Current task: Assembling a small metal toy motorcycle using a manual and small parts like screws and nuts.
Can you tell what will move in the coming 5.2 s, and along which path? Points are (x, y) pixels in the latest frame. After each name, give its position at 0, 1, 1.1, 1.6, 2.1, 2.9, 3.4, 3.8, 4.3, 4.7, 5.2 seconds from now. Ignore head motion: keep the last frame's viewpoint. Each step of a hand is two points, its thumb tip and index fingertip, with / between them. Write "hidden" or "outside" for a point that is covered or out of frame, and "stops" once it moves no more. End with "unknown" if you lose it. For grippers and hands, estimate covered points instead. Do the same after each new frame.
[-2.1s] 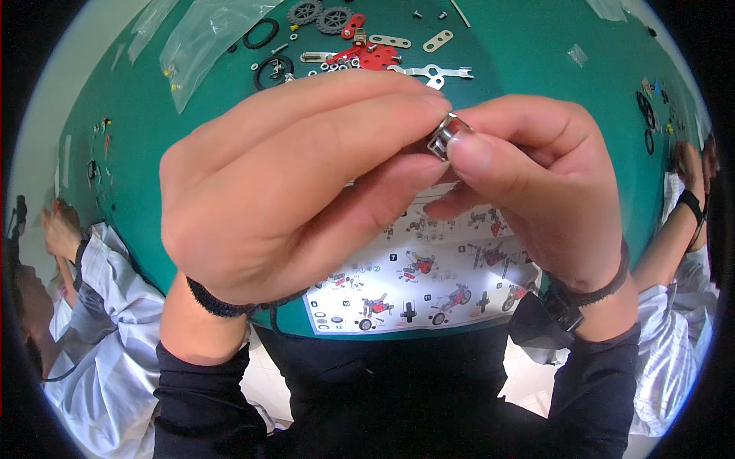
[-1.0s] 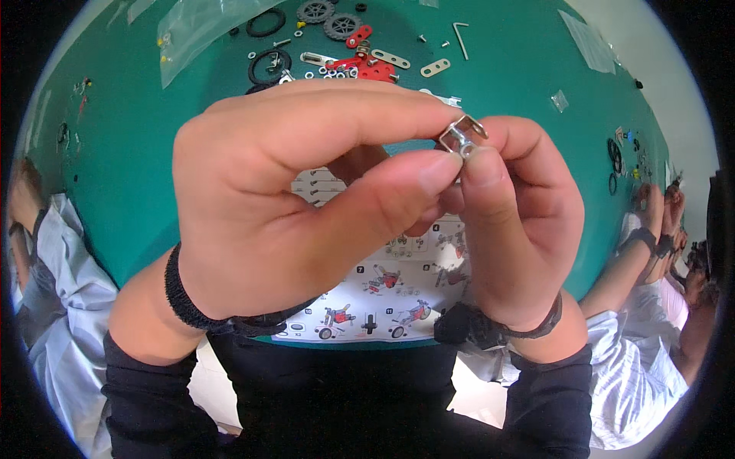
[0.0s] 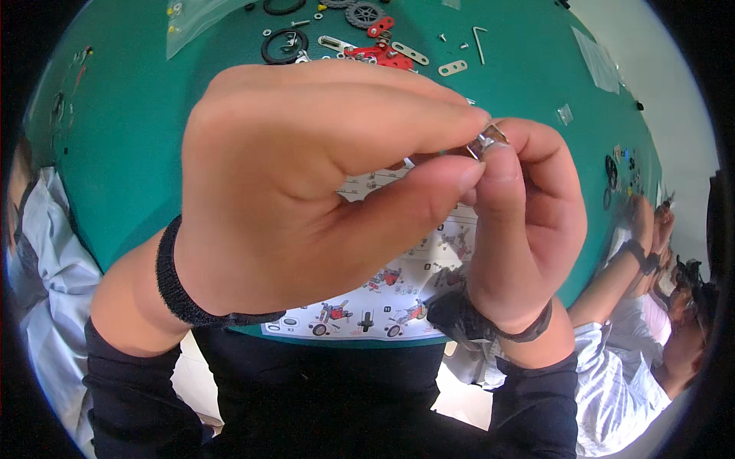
silver U-shaped bracket assembly with screw: (486, 140) (483, 130) (474, 120) (473, 131) (447, 144) (439, 176) (448, 180) (444, 184) (439, 188) (435, 192) hidden
left hand: (427, 171)/(460, 126) (432, 154)/(443, 126) (433, 139)/(440, 120) (429, 145)/(433, 128) (419, 158)/(425, 140) (423, 191)/(419, 183) (418, 192)/(414, 185) (419, 191)/(416, 183) (417, 198)/(415, 190) (410, 199)/(409, 192) (410, 190)/(408, 184)
right hand: (497, 163)/(473, 141) (504, 153)/(493, 143) (514, 154)/(498, 143) (497, 162)/(494, 134) (459, 169)/(470, 146) (453, 193)/(454, 171) (453, 196)/(467, 168) (449, 196)/(461, 172) (447, 206)/(457, 184) (452, 213)/(462, 187) (439, 213)/(454, 186)

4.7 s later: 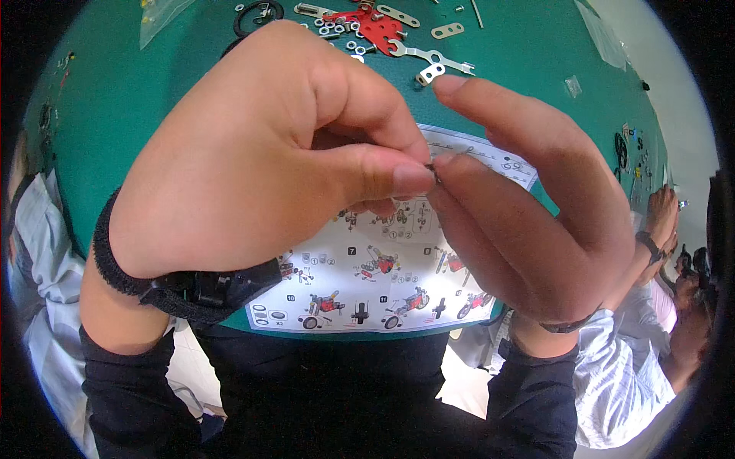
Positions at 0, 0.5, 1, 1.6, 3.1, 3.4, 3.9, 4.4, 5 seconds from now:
silver U-shaped bracket assembly with screw: (433, 170) hidden hidden (430, 172) (428, 114) (407, 60) (414, 68) (466, 68) (475, 81)
small silver nut: hidden hidden hidden hidden hidden (404, 167) (435, 136) (478, 93) (480, 90)
left hand: (403, 180)/(402, 171) (403, 168)/(400, 161) (415, 169)/(409, 164) (412, 164)/(409, 158) (399, 109)/(407, 101) (370, 65)/(375, 59) (374, 64)/(390, 58) (398, 87)/(433, 54) (412, 112)/(459, 59)
right hand: (454, 194)/(465, 163) (438, 195)/(455, 161) (442, 178)/(456, 153) (446, 181)/(460, 162) (480, 131)/(482, 121) (448, 166)/(439, 146) (407, 185)/(407, 173) (485, 102)/(459, 88) (501, 100)/(464, 82)

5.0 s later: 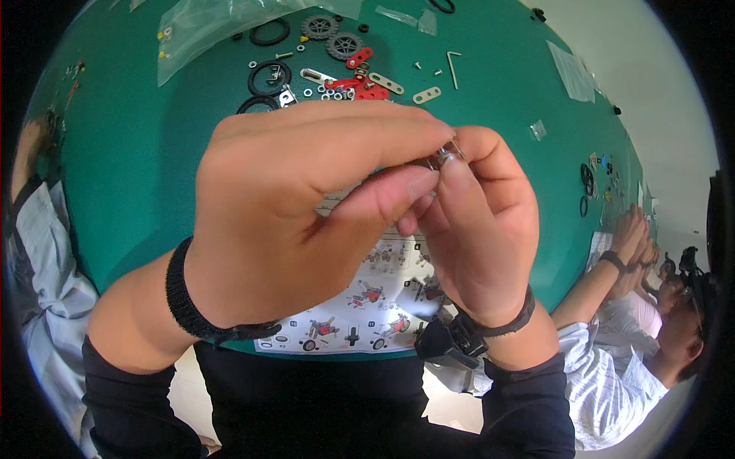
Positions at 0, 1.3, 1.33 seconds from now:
silver U-shaped bracket assembly with screw: (446, 153) (462, 146) (461, 147)
left hand: (399, 177)/(435, 138) (397, 142)/(425, 114) (392, 138)/(419, 109)
right hand: (464, 166)/(438, 151) (476, 159)/(447, 131) (477, 159)/(448, 130)

